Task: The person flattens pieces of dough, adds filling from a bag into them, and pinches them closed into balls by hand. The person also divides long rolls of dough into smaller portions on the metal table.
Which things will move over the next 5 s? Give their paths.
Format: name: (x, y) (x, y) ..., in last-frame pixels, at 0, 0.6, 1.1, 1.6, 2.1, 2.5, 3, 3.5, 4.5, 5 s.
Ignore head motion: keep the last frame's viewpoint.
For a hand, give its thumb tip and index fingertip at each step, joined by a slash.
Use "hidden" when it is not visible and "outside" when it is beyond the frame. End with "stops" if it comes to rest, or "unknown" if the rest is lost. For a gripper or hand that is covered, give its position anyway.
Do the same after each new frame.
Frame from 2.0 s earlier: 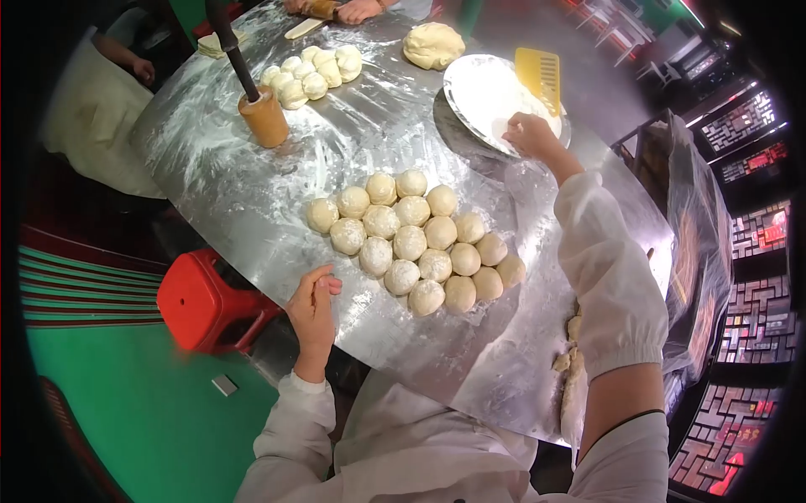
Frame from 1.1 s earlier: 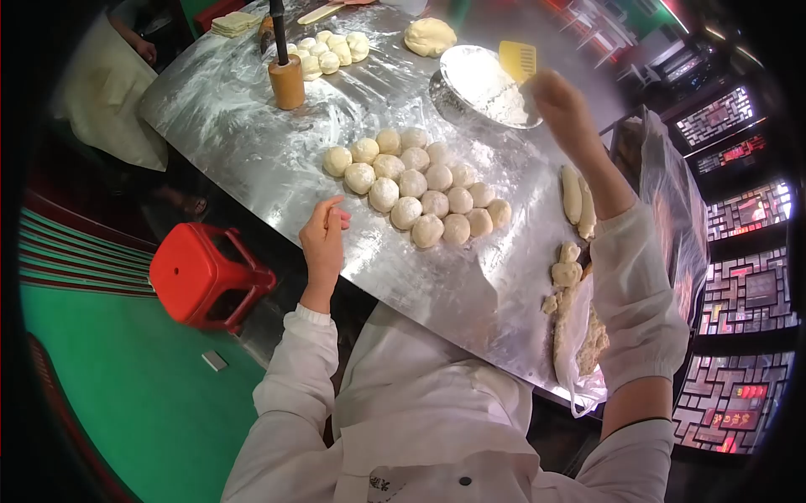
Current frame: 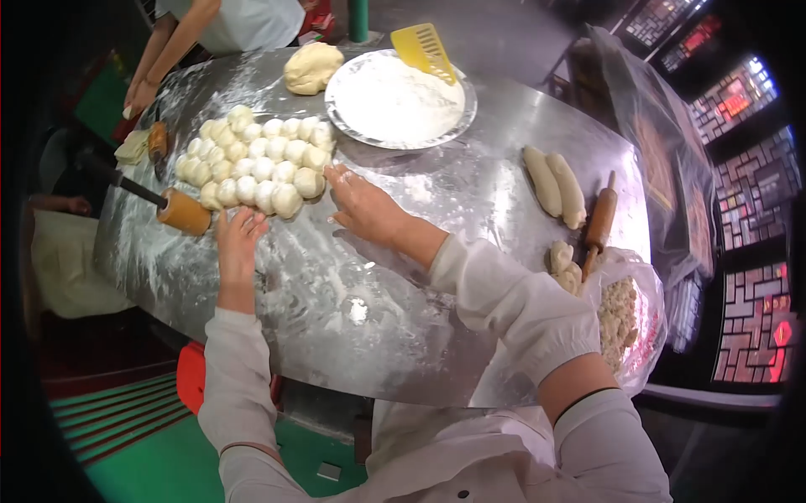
short dough roll: hidden (543, 184) (465, 320) (505, 305) (315, 279) (470, 366) (514, 344) (527, 362) (515, 354) (500, 352)
left hand: (244, 209)/(236, 205) (318, 325)/(322, 311) (323, 329)/(323, 313) (490, 324)/(489, 295) (324, 300)/(313, 282) (497, 398)/(502, 365) (506, 353)/(516, 321) (529, 333)/(539, 344) (503, 332)/(518, 340) (510, 324)/(476, 285)
right hand: (333, 215)/(326, 169) (545, 192)/(548, 175) (478, 321)/(472, 311) (526, 292)/(518, 274) (515, 365)/(513, 356) (497, 375)/(505, 347) (512, 349)/(516, 329) (524, 355)/(523, 338) (514, 349)/(532, 340) (491, 370)/(501, 341)

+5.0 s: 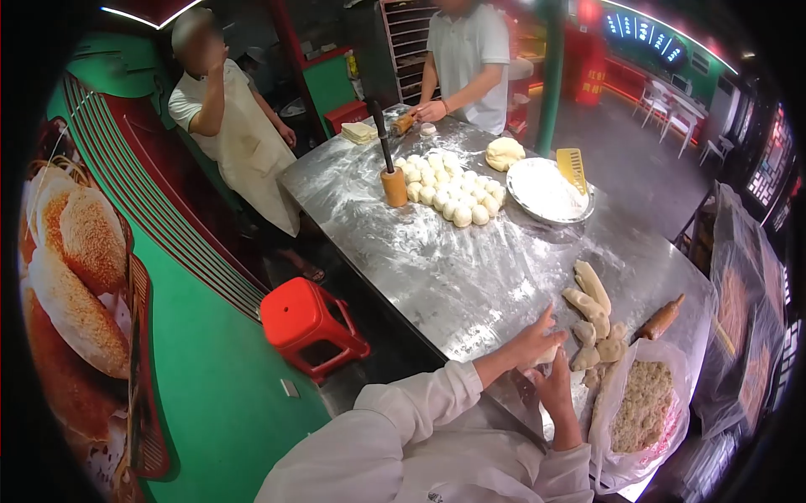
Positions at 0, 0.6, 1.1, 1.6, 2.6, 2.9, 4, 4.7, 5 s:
short dough roll: (545, 355) (571, 358) (576, 368) (576, 368) (576, 368) (576, 368) (576, 368) (576, 368) hidden
left hand: (561, 326)/(550, 306) (560, 349)/(557, 376) (568, 324)/(579, 308) (532, 321)/(535, 308) (582, 304)/(585, 295) (599, 108)/(599, 100) unknown
right hand: (533, 371)/(550, 344) (567, 360)/(581, 350) (670, 373)/(675, 357) (698, 404)/(706, 379) (679, 349)/(682, 332) unknown

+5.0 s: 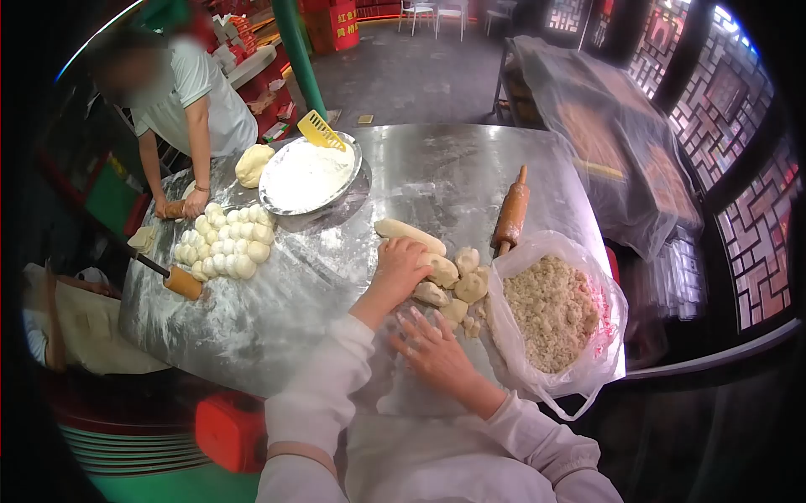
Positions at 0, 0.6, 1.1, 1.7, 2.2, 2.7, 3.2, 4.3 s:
long lumpy dough roll: (426, 264) (366, 331) (371, 335) (392, 343) (362, 349) (391, 338) (383, 339) (440, 293)
left hand: (424, 266)/(423, 248) (363, 350)/(350, 318) (373, 355)/(361, 320) (374, 317)/(405, 322) (348, 314)/(366, 306) (372, 316)/(394, 314) (368, 310)/(389, 305) (428, 294)/(433, 282)
right hand: (414, 356)/(400, 333) (402, 338)/(390, 316) (382, 344)/(374, 319) (376, 344)/(379, 314) (390, 319)/(390, 288) (382, 337)/(389, 311) (398, 350)/(399, 312) (461, 309)/(472, 281)

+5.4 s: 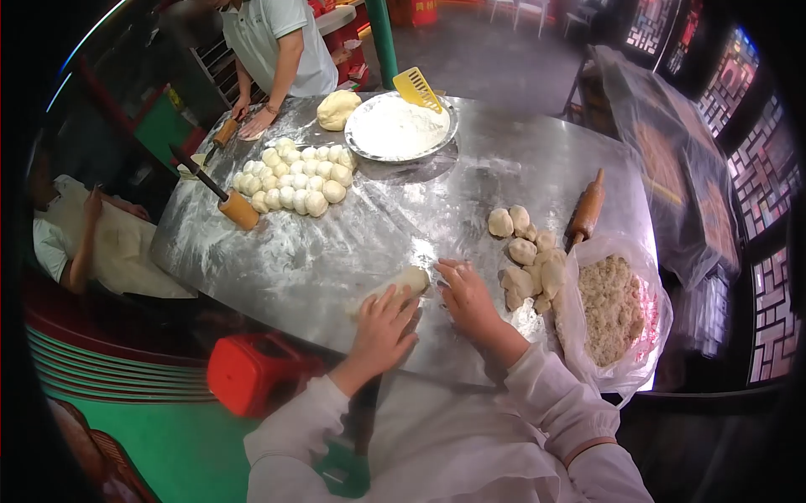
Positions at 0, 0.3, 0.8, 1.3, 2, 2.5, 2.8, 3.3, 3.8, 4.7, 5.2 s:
long smooth dough roll: (390, 292) (411, 306) (379, 278) (461, 328) (477, 312) (470, 315) (445, 302) (469, 303) (464, 307) (447, 322) hidden
left hand: (413, 337)/(413, 298) (416, 322)/(408, 292) (381, 301)/(374, 276) (452, 348)/(454, 315) (482, 310)/(484, 301) (464, 292)/(479, 303) (438, 259)/(457, 257) (456, 276)/(478, 285) (450, 263)/(464, 266) (450, 333)/(451, 297) (518, 292)/(505, 273)
right hand: (445, 289)/(440, 268) (455, 307)/(447, 284) (465, 332)/(462, 307) (475, 338)/(475, 314) (491, 313)/(495, 274) (471, 285)/(478, 266) (470, 291)/(482, 252) (462, 301)/(478, 280) (456, 325)/(470, 289) (512, 318)/(510, 306) (535, 328)/(536, 316)

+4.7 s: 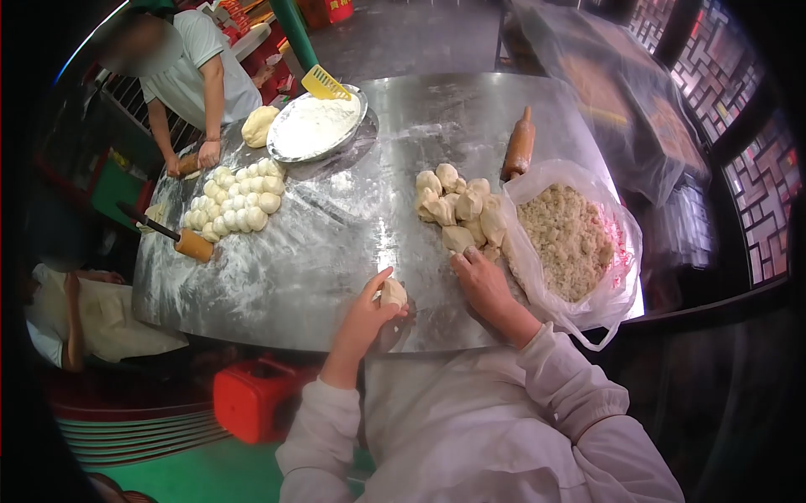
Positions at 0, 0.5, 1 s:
small dough piece: (457, 238) (459, 240) (377, 287)
left hand: (395, 304)/(390, 269) (459, 247)/(441, 231) (381, 295)/(375, 269)
right hand: (461, 275)/(455, 264) (488, 279)/(485, 266) (491, 267)/(487, 255)

